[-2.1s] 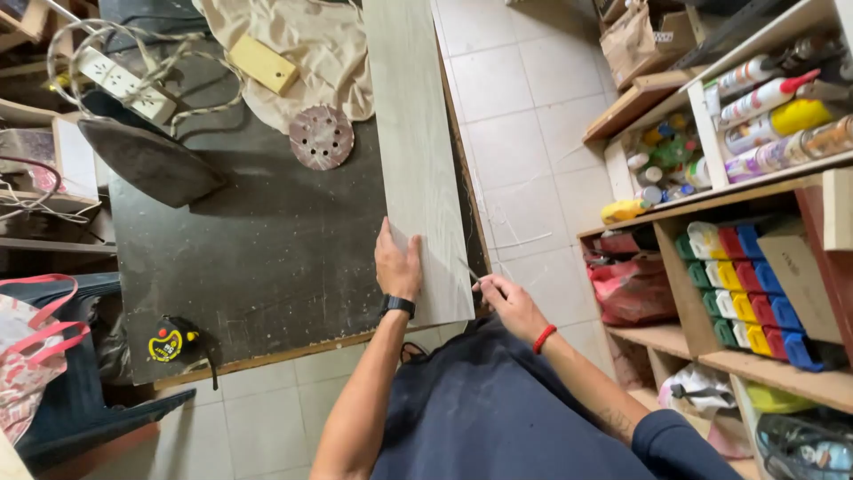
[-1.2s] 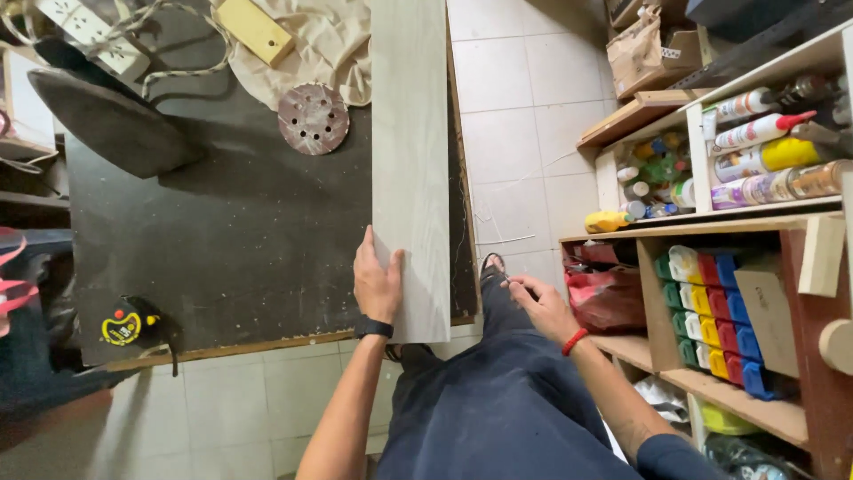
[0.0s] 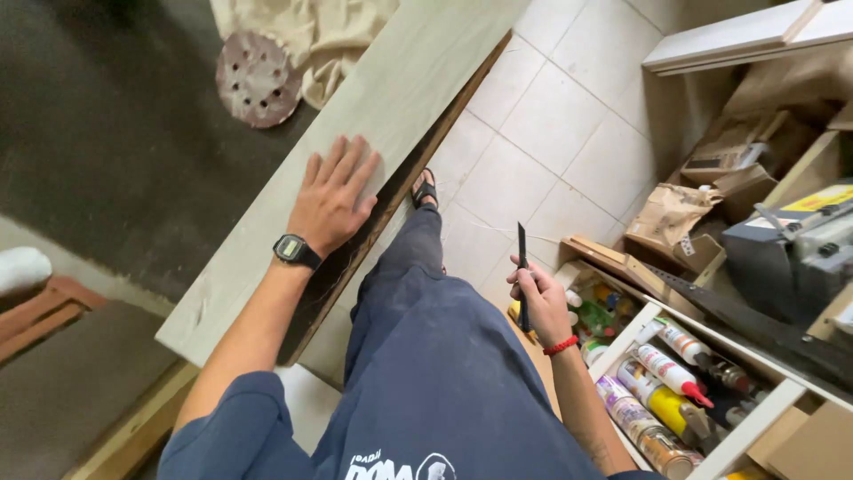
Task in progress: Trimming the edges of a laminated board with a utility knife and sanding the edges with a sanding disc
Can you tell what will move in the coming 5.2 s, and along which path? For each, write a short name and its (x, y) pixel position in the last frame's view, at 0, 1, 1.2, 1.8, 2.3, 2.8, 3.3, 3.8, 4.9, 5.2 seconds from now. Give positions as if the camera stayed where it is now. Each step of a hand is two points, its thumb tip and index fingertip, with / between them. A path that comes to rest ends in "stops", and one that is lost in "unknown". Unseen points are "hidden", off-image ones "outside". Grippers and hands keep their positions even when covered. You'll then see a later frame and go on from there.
long grey laminated board: (373, 127) (430, 37) (417, 64) (368, 95) (360, 109) (368, 104) (377, 99) (381, 87) stops
utility knife: (522, 273) (598, 61) (569, 64) (400, 206) (394, 204) (392, 205) (401, 200) (412, 187) (413, 178) (423, 165)
left hand: (379, 197)/(378, 154) (463, 85)/(470, 59) (382, 108)/(358, 79) (364, 208)/(293, 132) (356, 188)/(292, 133) (362, 192)/(293, 133) (370, 186)/(297, 129) (377, 164)/(297, 119) (386, 165)/(292, 109) (395, 152)/(307, 93)
right hand: (519, 271)/(510, 262) (605, 68)/(596, 61) (564, 73)/(564, 62) (400, 218)/(399, 199) (396, 218)/(398, 202) (396, 215)/(394, 201) (405, 210)/(403, 196) (415, 197)/(415, 183) (419, 188)/(424, 177) (428, 176)/(432, 165)

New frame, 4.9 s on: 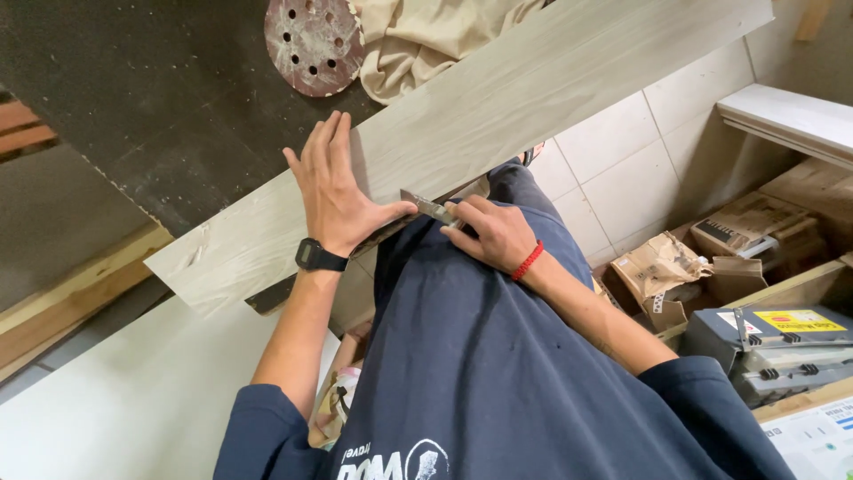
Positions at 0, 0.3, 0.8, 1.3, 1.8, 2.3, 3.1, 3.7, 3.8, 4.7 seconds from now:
long grey laminated board: (460, 124) (456, 130) (462, 114) (489, 106) (522, 95) (544, 83) (543, 80) (551, 78) (552, 78) (558, 74)
utility knife: (444, 216) (459, 208) (485, 193) (527, 173) (571, 153) (594, 139) (628, 109) (587, 132) (591, 130) (684, 87)
left hand: (423, 208)/(346, 115) (438, 197)/(368, 105) (466, 186)/(399, 89) (512, 165)/(456, 58) (568, 144)/(520, 29) (593, 129)/(542, 15) (583, 102)/(530, 19) (595, 123)/(541, 23) (596, 118)/(544, 18) (603, 114)/(542, 15)
right hand: (446, 231)/(455, 219) (460, 223)/(468, 210) (487, 207)/(495, 194) (528, 190)/(534, 175) (573, 170)/(580, 156) (598, 157)/(604, 144) (624, 130)/(639, 115) (587, 152)/(598, 139) (591, 150)/(604, 137) (673, 106)/(698, 95)

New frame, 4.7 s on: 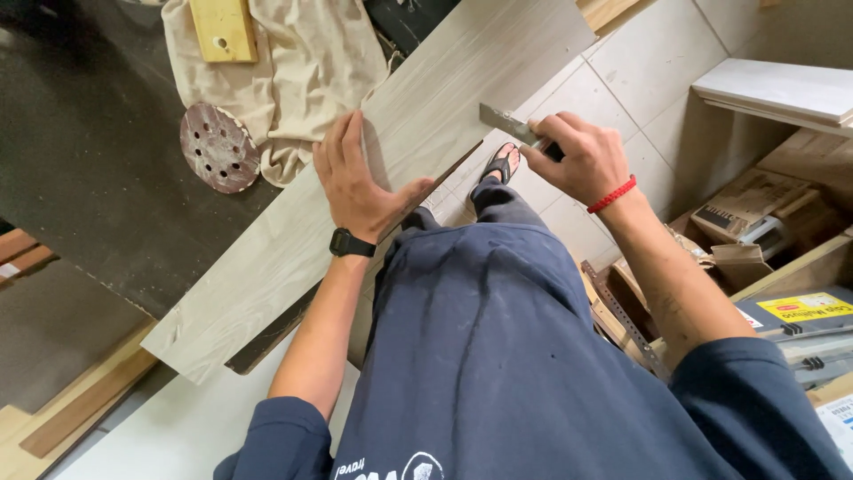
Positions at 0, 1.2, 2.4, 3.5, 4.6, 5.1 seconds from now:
long grey laminated board: (386, 153) (388, 159) (387, 159) (391, 151) (400, 149) (403, 144)
utility knife: (526, 132) (463, 174) (461, 179) (482, 160) (564, 100) (560, 98)
left hand: (437, 178)/(359, 110) (395, 169)/(362, 117) stops
right hand: (523, 150)/(541, 137) (467, 186)/(481, 178) (464, 190)/(475, 179) (485, 171)/(497, 162) (572, 103)/(579, 100) (559, 102)/(574, 101)

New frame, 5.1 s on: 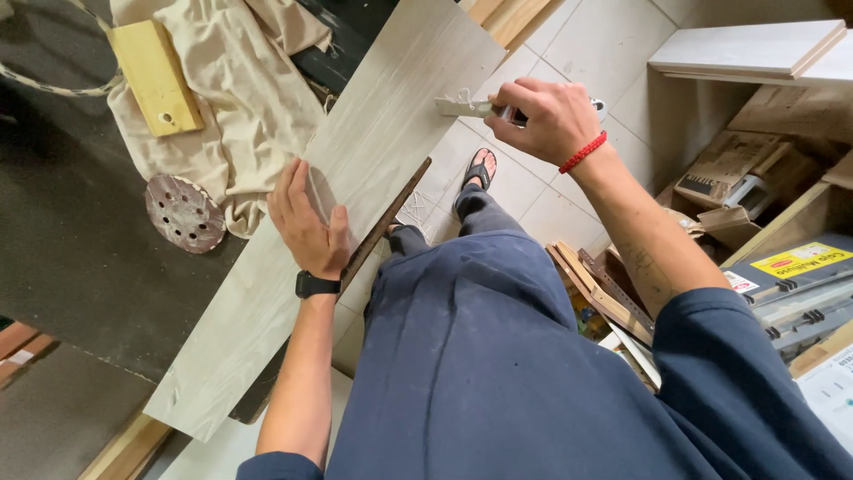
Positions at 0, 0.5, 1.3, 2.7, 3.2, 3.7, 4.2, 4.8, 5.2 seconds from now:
long grey laminated board: (344, 181) (344, 183) (352, 180) (355, 189) (379, 168) (441, 99) (462, 76) stops
utility knife: (488, 109) (506, 95) (552, 46) (540, 76) (540, 131) (533, 93) stops
left hand: (335, 207)/(304, 165) (337, 206)/(306, 165) (338, 203)/(307, 164) (394, 225)/(318, 165) (402, 203)/(321, 135) (505, 52)/outside (519, 60)/outside (514, 60)/outside (517, 57)/outside
right hand: (488, 114)/(501, 110) (511, 101)/(522, 100) (556, 55)/(569, 50) (514, 72)/(511, 83) (545, 135)/(535, 136) (541, 96)/(527, 103) (538, 91)/(528, 97) stops

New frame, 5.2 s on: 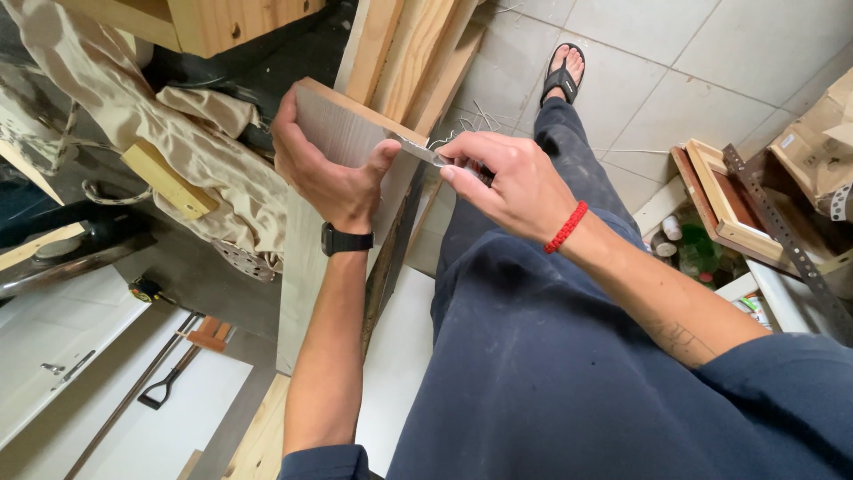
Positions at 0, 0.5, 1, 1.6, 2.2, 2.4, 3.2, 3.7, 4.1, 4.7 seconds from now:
long grey laminated board: (339, 203) (339, 199) (342, 194) (344, 191) (346, 189) stops
left hand: (397, 152)/(296, 91) (400, 131)/(298, 91) (388, 159)/(296, 86) (393, 150)/(294, 85) (396, 142)/(296, 86) (398, 139)/(297, 86) (399, 137)/(299, 87) (397, 154)/(297, 84) (398, 149)/(295, 83) (398, 145)/(297, 85)
right hand: (445, 169)/(445, 167) (447, 156)/(447, 155) (440, 162)/(437, 161) (441, 162)/(440, 162) (443, 158)/(444, 155) (445, 157)/(444, 153) (455, 151)/(452, 151) (442, 163)/(444, 162) (442, 161)/(447, 159) (443, 156)/(452, 158)

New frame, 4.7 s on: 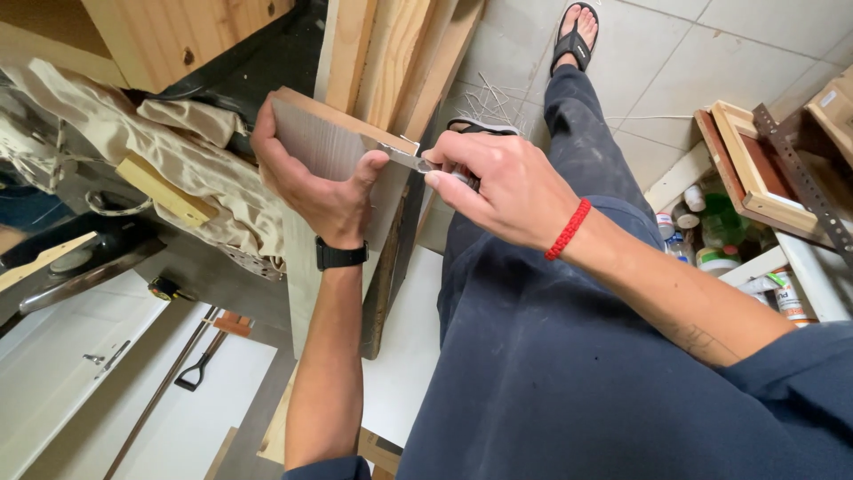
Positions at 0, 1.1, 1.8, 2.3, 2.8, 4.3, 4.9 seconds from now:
utility knife: (426, 165) (426, 165) (486, 139) (464, 130) (500, 145) (430, 146) (428, 155)
left hand: (384, 163)/(273, 104) (383, 164)/(274, 102) (354, 160)/(274, 102) (351, 156)/(276, 106) (352, 154)/(275, 105) (344, 148)/(273, 100) (344, 149)/(272, 99)
right hand: (433, 173)/(443, 172) (433, 172)/(442, 174) (450, 161)/(460, 157) (417, 139)/(429, 152) (493, 164)/(499, 131) (411, 168)/(458, 157) (412, 175)/(460, 171)

